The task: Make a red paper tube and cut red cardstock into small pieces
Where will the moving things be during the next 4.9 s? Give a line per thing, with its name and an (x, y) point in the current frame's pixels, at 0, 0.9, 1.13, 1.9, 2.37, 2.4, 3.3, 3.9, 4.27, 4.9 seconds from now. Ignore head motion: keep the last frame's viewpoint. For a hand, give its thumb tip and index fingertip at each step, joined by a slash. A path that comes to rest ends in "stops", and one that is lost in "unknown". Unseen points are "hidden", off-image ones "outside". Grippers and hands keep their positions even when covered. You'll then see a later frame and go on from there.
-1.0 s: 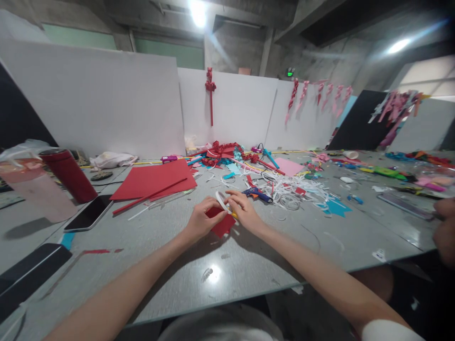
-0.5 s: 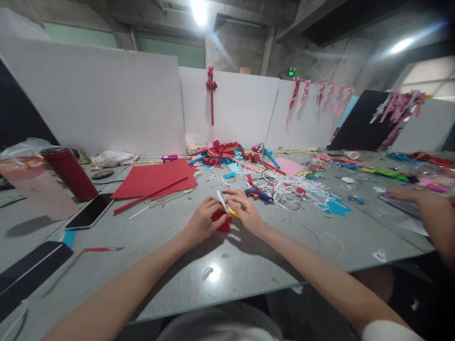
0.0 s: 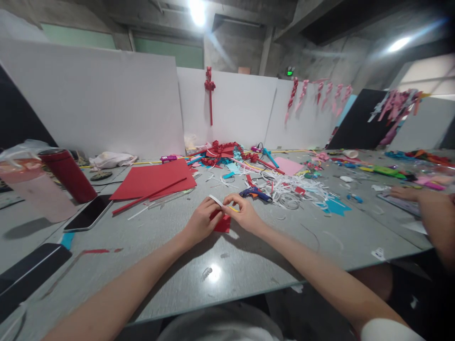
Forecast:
white tape roll: (219, 204) (228, 215) (222, 206) (223, 205) (224, 206) (224, 206) (224, 204) (225, 207) stops
yellow utility knife: (230, 209) (227, 211) (231, 212) (236, 215) (236, 215) (236, 215) (237, 216) (234, 214) (231, 211) (237, 215)
left hand: (223, 212)/(225, 214) (222, 212)/(226, 210) (215, 203)/(217, 203) (218, 205)/(219, 204) (219, 207)/(222, 206) (218, 207)/(222, 206) (218, 207)/(219, 205) (220, 209)/(222, 208) stops
right hand: (223, 207)/(224, 206) (225, 205)/(224, 205) (228, 204)/(226, 197) (233, 204)/(224, 200) (232, 205)/(227, 203) (232, 205)/(227, 204) (239, 194)/(232, 192) (232, 206)/(225, 205) (233, 207)/(227, 206) (240, 195)/(236, 196)

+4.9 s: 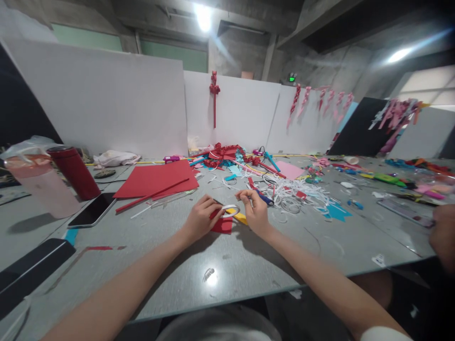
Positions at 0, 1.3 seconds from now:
right hand: (244, 197)/(240, 198) (230, 212)/(231, 217)

